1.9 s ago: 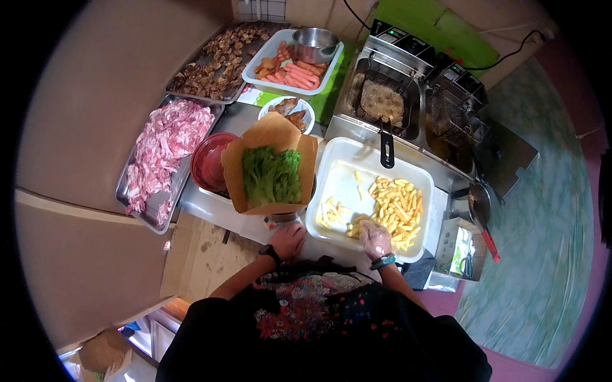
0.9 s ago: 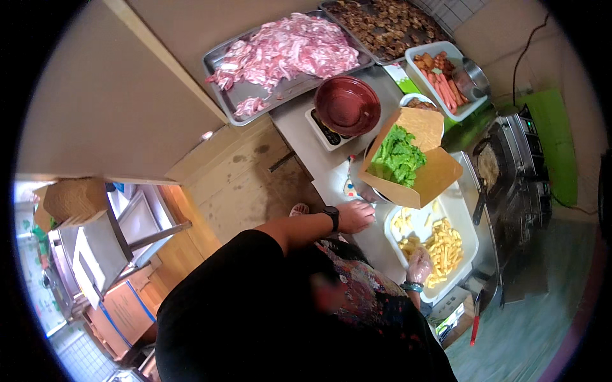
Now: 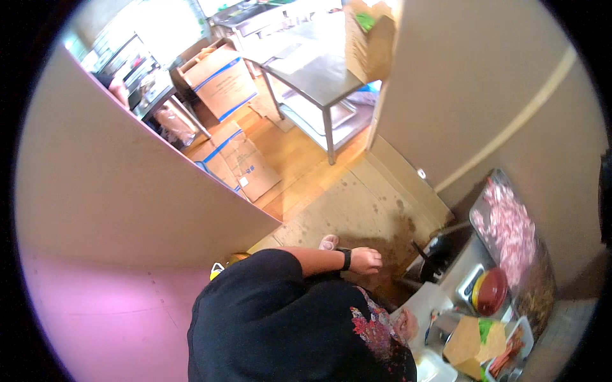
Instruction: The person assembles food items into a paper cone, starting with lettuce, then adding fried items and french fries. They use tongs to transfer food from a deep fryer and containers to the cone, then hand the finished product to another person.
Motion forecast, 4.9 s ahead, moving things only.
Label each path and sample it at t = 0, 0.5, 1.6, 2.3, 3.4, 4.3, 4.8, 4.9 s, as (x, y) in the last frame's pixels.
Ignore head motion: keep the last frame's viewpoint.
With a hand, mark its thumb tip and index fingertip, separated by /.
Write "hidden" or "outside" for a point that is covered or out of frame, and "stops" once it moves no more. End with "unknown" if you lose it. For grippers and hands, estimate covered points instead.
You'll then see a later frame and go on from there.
left hand: (375, 272)/(376, 267) (332, 216)/(331, 215) (274, 151)/(273, 154) (231, 138)/(232, 142) (185, 145)/(187, 148) (132, 131)/(130, 130) stops
right hand: (402, 316)/(405, 310) (366, 223)/(367, 220) (308, 107)/(306, 108) (242, 100)/(243, 103) (186, 96)/(186, 97) (163, 111)/(166, 113) stops

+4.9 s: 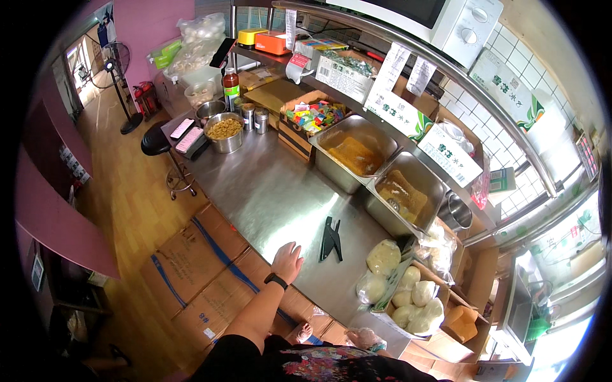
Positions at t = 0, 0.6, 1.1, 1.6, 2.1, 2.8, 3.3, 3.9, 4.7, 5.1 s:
left hand: (302, 259)/(300, 248) (301, 260)/(299, 248) (302, 260)/(300, 249) (302, 260)/(301, 249) (301, 259)/(300, 248) outside/(350, 377) outside outside unknown
right hand: (349, 334)/(349, 332) (348, 333)/(350, 333) (346, 334)/(349, 332) (346, 332)/(351, 333) (346, 331)/(349, 331) outside outside outside unknown

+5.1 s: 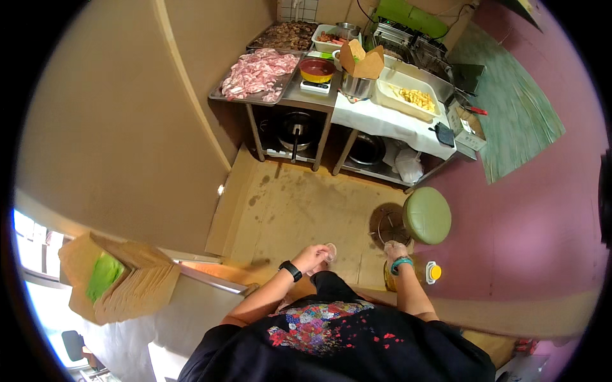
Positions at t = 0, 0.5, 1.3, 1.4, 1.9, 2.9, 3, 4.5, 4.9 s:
stainless steel bowl: (347, 31) (347, 31) (347, 31) (347, 31) (348, 29) (355, 25) (355, 26) (337, 40) (342, 37)
pale yellow round food piece: hidden hidden hidden hidden (341, 31) (342, 33) (344, 34) (425, 50) (425, 52)
left hand: (326, 254)/(328, 250) (336, 169)/(336, 166) (344, 109)/(343, 108) (344, 111)/(343, 109) (321, 103)/(322, 103) (346, 29)/(343, 28) (346, 29)/(343, 28) (331, 35)/(327, 41) (343, 19)/(336, 24)
right hand: (387, 245)/(386, 244) (403, 159)/(402, 159) (374, 43)/(374, 41) (370, 41)/(370, 37) (346, 37)/(346, 36) (353, 30)/(352, 29) (352, 31)/(353, 30) (443, 61)/(440, 64) (443, 67)/(441, 69)

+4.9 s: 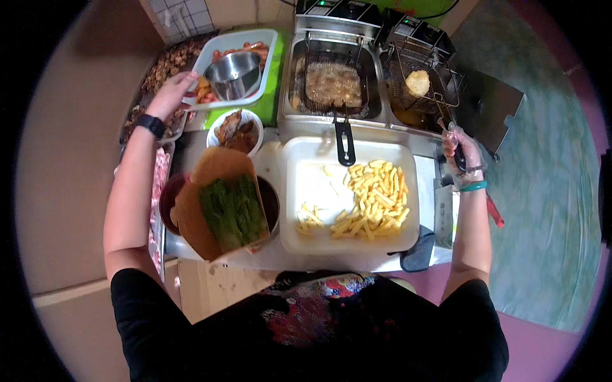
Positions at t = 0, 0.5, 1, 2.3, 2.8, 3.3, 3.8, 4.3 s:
pale yellow round food piece: (417, 83) (408, 101) (408, 101) hidden hidden hidden hidden hidden
wire fryer basket with black handle: (421, 78) (412, 94) (412, 94) hidden hidden hidden hidden hidden
left hand: (194, 72)/(195, 78) (128, 217)/(133, 198) (169, 252)/(170, 246) (209, 236)/(207, 219) (208, 246)/(201, 233) (160, 264)/(155, 256) stops
right hand: (453, 130)/(449, 129) (455, 138)/(446, 142) (462, 139)/(461, 122) (209, 328)/(205, 302) (198, 304)/(195, 289) (143, 232)/(126, 208) (138, 210)/(135, 204) (141, 230)/(137, 223)

